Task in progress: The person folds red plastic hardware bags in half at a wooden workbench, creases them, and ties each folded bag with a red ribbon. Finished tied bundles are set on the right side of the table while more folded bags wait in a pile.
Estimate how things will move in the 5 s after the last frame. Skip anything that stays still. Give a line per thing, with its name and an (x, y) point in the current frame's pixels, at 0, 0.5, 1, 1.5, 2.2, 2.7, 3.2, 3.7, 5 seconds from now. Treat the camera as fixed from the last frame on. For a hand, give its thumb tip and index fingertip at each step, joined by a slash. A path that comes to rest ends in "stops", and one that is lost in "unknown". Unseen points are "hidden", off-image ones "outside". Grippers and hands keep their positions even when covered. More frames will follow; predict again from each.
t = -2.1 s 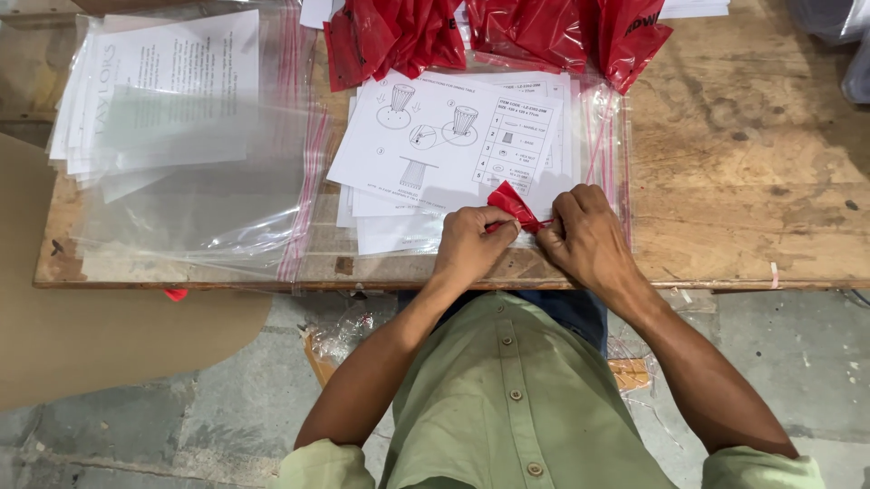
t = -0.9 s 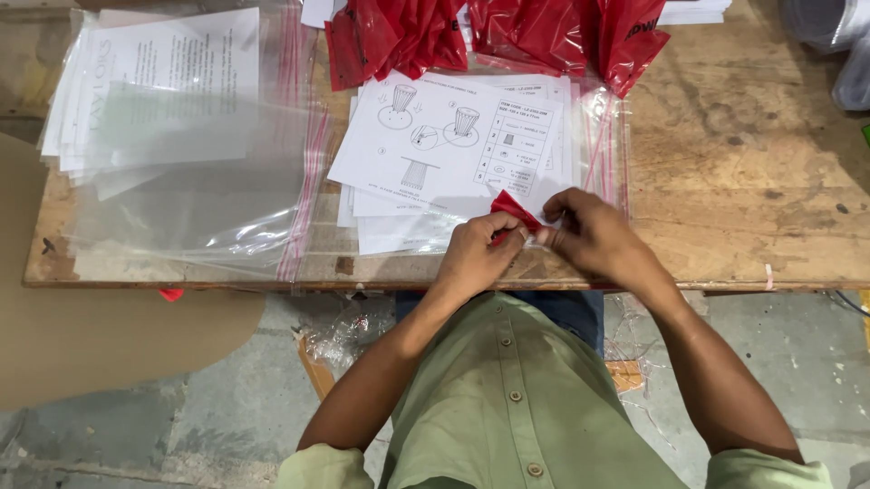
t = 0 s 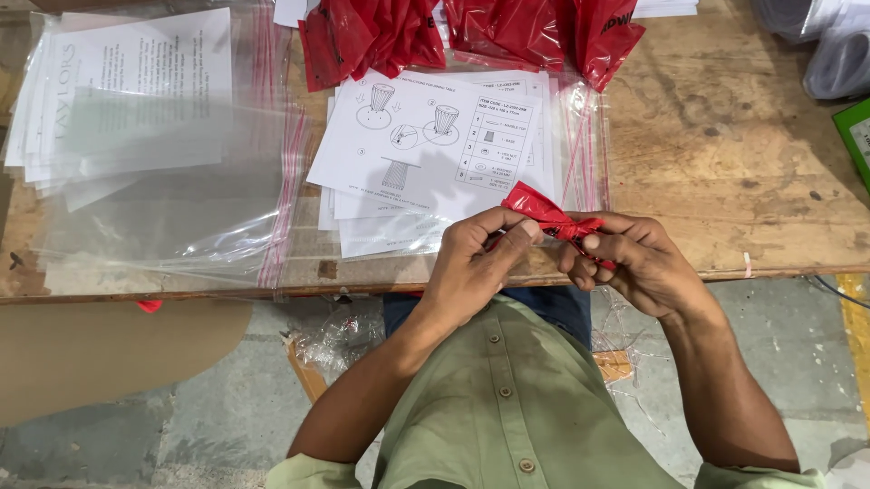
rolled red plastic hardware bag: (557, 223) (559, 225) (661, 127) (661, 128) (649, 119) stops
long red ribbon: (541, 232) (540, 243) (605, 206) (601, 214) (542, 228) (528, 232) (471, 273) (452, 263) (519, 262)
left hand: (531, 229)/(541, 234) (529, 244)/(536, 250) (564, 257)/(565, 256) (569, 259)/(569, 261) (505, 274)/(502, 258) (459, 327)/(453, 320) (396, 329)/(381, 313) (361, 313)/(342, 304) (485, 312)/(482, 302)
right hand: (590, 240)/(567, 240) (598, 245)/(570, 223) (663, 162)/(661, 122) (659, 154)/(671, 142) (617, 308)/(610, 298) (551, 330)/(546, 319) (554, 330)/(549, 321) (539, 334)/(538, 324) (565, 319)/(563, 311)

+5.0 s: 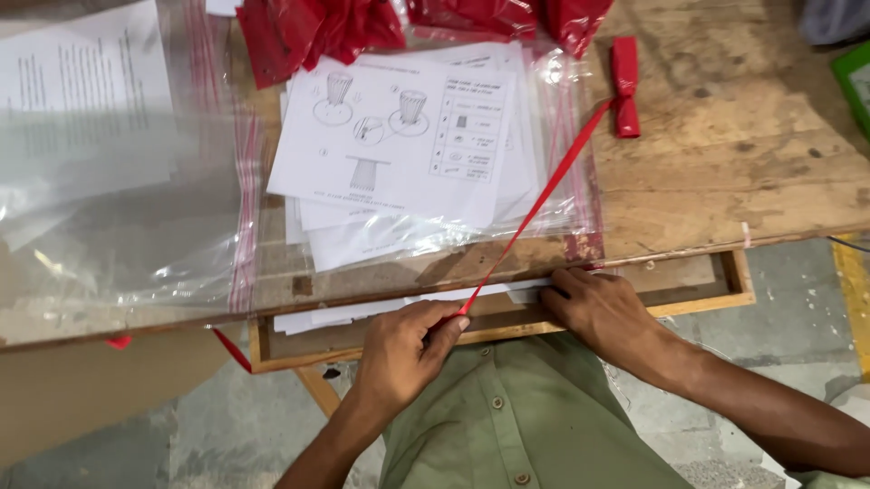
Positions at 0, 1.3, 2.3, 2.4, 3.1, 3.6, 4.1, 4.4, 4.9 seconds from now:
long red ribbon: (496, 264) (518, 252) (540, 282) (542, 285) (528, 290) (499, 277) (491, 264) (485, 259) (479, 265)
metal cutter blade: (530, 284) (533, 289) (543, 286) (534, 294) (509, 320) (492, 265) (506, 266) (508, 253) (485, 253)
left hand: (464, 323)/(461, 311) (487, 318)/(478, 312) (517, 326)/(522, 322) (518, 330)/(521, 322) (496, 364)/(556, 280) (464, 319)/(511, 239) (491, 294)/(479, 271) (483, 287)/(468, 277) (482, 290)/(473, 262)
right hand: (553, 312)/(551, 303) (554, 309)/(561, 300) (555, 307)/(544, 278) (554, 320)/(551, 271) (530, 333)/(521, 327) (514, 287)/(508, 286) (525, 274)/(522, 271) (530, 273)/(527, 274) (503, 275)/(500, 279)

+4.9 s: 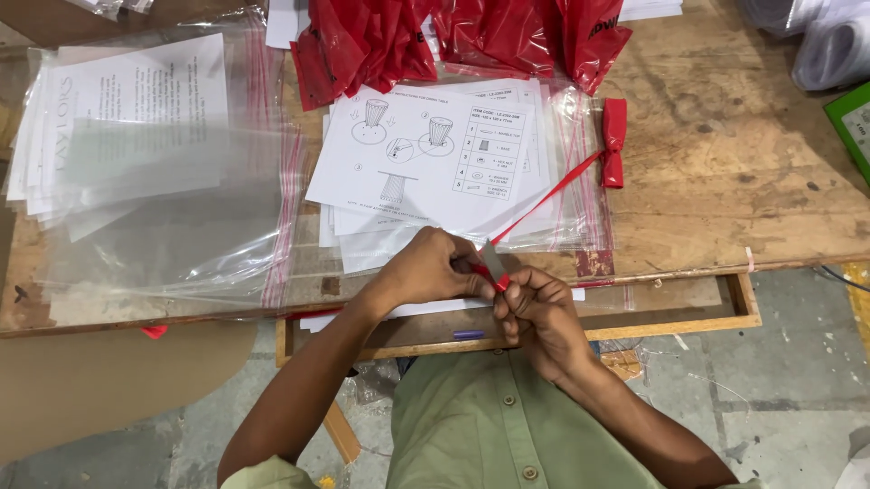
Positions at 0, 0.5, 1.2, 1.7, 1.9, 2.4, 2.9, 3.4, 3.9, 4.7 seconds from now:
long red ribbon: (489, 276) (487, 276) (474, 297) (481, 275) (485, 274) (472, 268) (476, 266) (479, 269) (481, 266) (472, 256)
metal cutter blade: (495, 265) (517, 253) (495, 277) (508, 256) (511, 257) (631, 233) (524, 283) (530, 275) (504, 250) (506, 258)
left hand: (491, 297)/(484, 274) (491, 306)/(470, 294) (473, 246)/(464, 257) (454, 283)/(452, 285) (462, 286)/(453, 291) (458, 294)/(451, 291) (454, 288)/(457, 268) (454, 290)/(458, 266) (469, 285)/(466, 279) (458, 255)/(448, 277)
right hand: (512, 286)/(508, 289) (533, 271)/(531, 274) (515, 294)/(513, 295) (524, 276)/(524, 279) (527, 276)/(529, 280) (653, 247)/(653, 257) (558, 286)/(554, 285) (558, 277)/(553, 276) (531, 255)/(531, 258) (531, 262)/(529, 263)

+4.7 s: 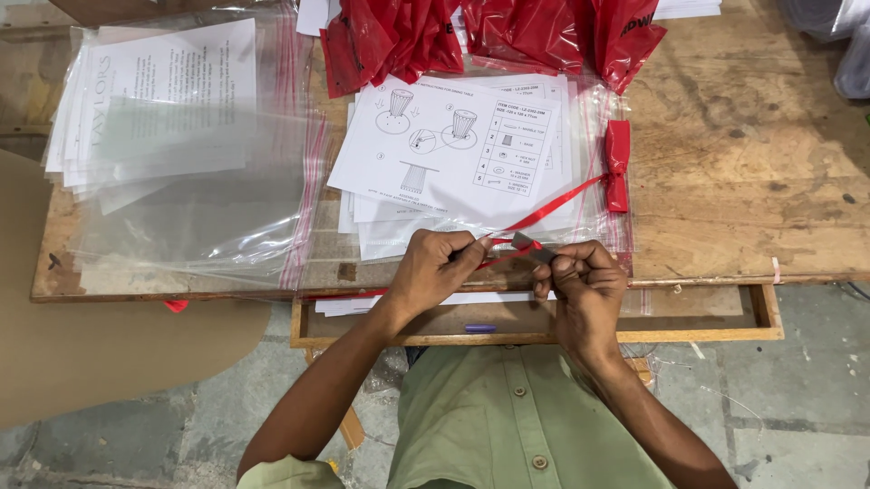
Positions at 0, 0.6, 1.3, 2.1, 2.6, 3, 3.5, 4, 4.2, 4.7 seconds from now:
metal cutter blade: (534, 250) (531, 244) (511, 255) (522, 252) (572, 252) (517, 254) (526, 233) (513, 229) (515, 231) (518, 239)
left hand: (486, 244)/(475, 265) (479, 252)/(464, 274) (475, 260)/(462, 272) (472, 256)/(458, 270) (470, 248)/(453, 271) (483, 256)/(463, 276) (496, 271)/(481, 276) (505, 292)/(494, 275) (498, 294)/(492, 274) (498, 295)/(489, 284)
right hand: (560, 255)/(558, 256) (556, 251)/(554, 254) (537, 261)/(536, 263) (553, 255)/(553, 258) (608, 260)/(607, 264) (546, 257)/(539, 258) (558, 242)/(554, 242) (540, 236)/(538, 237) (545, 238)/(544, 239) (546, 242)/(546, 245)

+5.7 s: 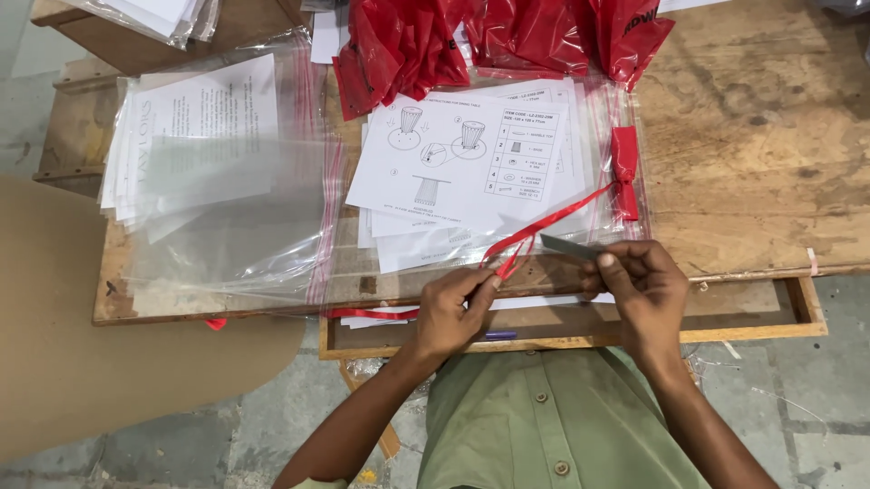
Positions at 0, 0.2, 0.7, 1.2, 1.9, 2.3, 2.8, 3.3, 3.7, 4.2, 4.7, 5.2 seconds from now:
rolled red plastic hardware bag: (625, 174) (625, 174) (625, 174) (625, 174) (625, 174) (578, 200) (587, 200) (651, 172) (829, 77) (816, 83) stops
long red ribbon: (508, 253) (507, 257) (505, 260) (509, 273) (504, 267) (443, 225) (433, 274) (433, 283) (435, 281) (427, 272) (482, 260) (450, 303)
metal cutter blade: (571, 247) (588, 254) (580, 257) hidden hidden (588, 265) (602, 228) (721, 126) (816, 46) (661, 147) stops
left hand: (495, 281)/(496, 270) (494, 282)/(493, 272) (487, 280)/(488, 278) (487, 284)/(488, 279) (482, 263)/(485, 265) (423, 218)/(425, 223) (448, 277)/(443, 236) (443, 285)/(439, 257) (450, 279)/(448, 255) (442, 269)/(450, 270) (475, 264)/(476, 257) (483, 298)/(477, 283)
right hand: (609, 255)/(607, 253) (624, 269)/(624, 263) (608, 269)/(612, 243) (559, 276)/(553, 249) (550, 272)/(548, 261) (591, 274)/(598, 261) (625, 216)/(615, 203) (675, 207)/(665, 179) (833, 68)/(838, 59) (681, 158)/(685, 147) (521, 242)/(512, 239) (679, 154)/(678, 143)

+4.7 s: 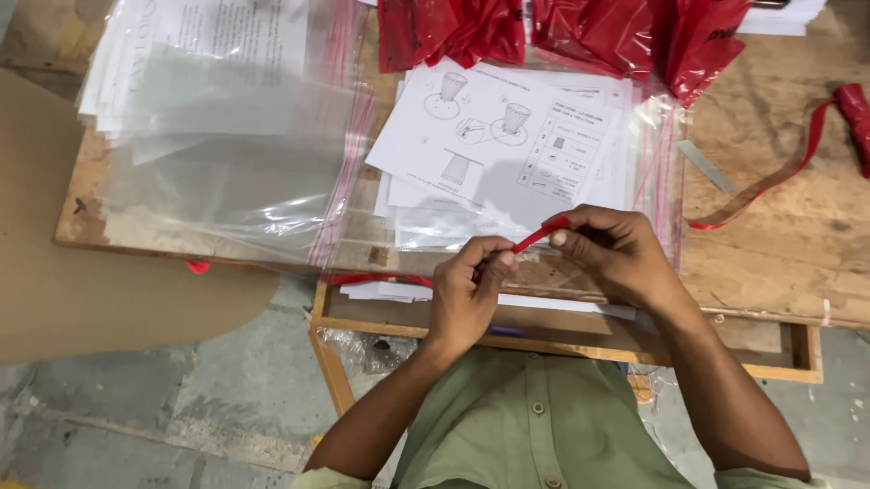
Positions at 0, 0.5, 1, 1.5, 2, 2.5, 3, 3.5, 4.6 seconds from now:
long red ribbon: (510, 250) (468, 290) (479, 300) (426, 292) stops
flat red plastic hardware bag: (704, 48) (704, 48) (704, 48) (768, 22) (658, 213) (646, 240) (606, 217) (620, 221) (612, 230)
left hand: (508, 254)/(509, 246) (510, 291)/(507, 274) (536, 286)/(539, 273) (582, 263)/(581, 229) (634, 246)/(626, 209) (600, 233)/(595, 208) (614, 262)/(597, 207) (585, 240)/(601, 230) (555, 236)/(578, 228)
right hand: (559, 238)/(548, 234) (742, 174)/(742, 163) (753, 52)/outside (817, 13)/outside (722, 229)/(825, 117) (678, 254)/(674, 221) (668, 236)/(655, 236) (676, 239)/(660, 216) (681, 228)/(674, 215)

